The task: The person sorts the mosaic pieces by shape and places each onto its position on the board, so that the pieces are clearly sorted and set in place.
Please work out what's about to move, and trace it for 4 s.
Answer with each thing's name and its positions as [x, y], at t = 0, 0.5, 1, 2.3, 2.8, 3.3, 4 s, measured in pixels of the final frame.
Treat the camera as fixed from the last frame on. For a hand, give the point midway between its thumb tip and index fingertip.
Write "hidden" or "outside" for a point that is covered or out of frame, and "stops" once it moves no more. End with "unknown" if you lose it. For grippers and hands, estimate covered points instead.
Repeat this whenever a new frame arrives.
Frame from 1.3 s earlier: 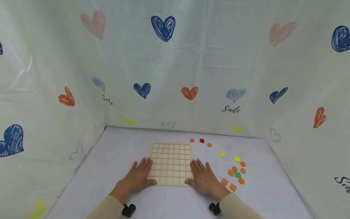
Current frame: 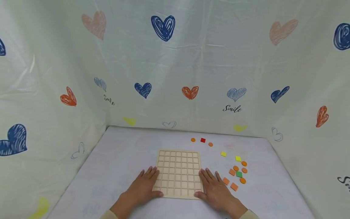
left hand: [158, 185] [155, 177] [155, 173] stops

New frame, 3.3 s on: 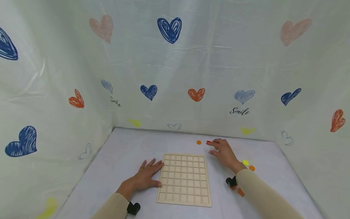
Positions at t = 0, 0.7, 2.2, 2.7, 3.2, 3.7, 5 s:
orange round piece: [199, 142] [199, 142] [199, 147] [199, 149] [200, 147] [198, 148] [190, 156]
right hand: [208, 149] [199, 144] [198, 149] [197, 150] [200, 148] [197, 150] [189, 157]

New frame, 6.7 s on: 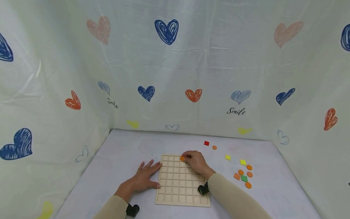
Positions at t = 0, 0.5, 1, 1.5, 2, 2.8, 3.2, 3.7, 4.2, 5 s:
right hand: [181, 159] [181, 159] [181, 160] [181, 160] [181, 159] [189, 153] [193, 150] [201, 149] [212, 147] [214, 149]

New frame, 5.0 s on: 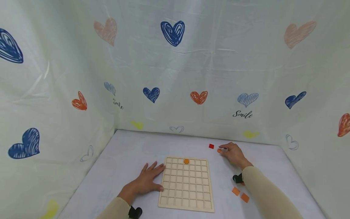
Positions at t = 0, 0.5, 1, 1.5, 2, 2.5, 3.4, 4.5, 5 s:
light orange round piece: [219, 151] [220, 151] [218, 153] [216, 156] [216, 152] [211, 153] [202, 157] [191, 161] [188, 164]
right hand: [219, 152] [219, 153] [217, 156] [216, 157] [215, 154] [210, 155] [201, 158] [190, 162] [186, 165]

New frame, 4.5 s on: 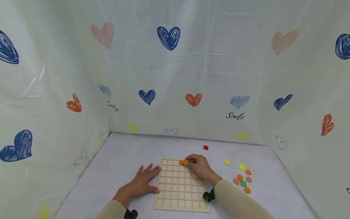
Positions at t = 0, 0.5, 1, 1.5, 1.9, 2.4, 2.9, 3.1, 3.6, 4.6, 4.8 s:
light orange round piece: [186, 162] [183, 165] [183, 167] stops
right hand: [185, 164] [181, 167] [180, 168] [180, 169] [180, 170] [179, 169] [179, 169] [180, 168] [182, 166] [193, 163] [197, 163]

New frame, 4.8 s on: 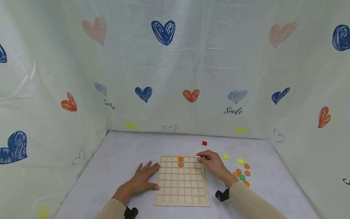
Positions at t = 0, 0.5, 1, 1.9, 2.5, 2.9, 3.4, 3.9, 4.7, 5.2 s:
orange round piece: [247, 166] [247, 166] [247, 166] [247, 166] [247, 165] [247, 165] [247, 163] [241, 159] [228, 157] [221, 155]
right hand: [196, 158] [209, 157] [228, 161] [250, 165] [248, 167] [249, 167] [249, 165] [243, 161] [229, 158] [221, 157]

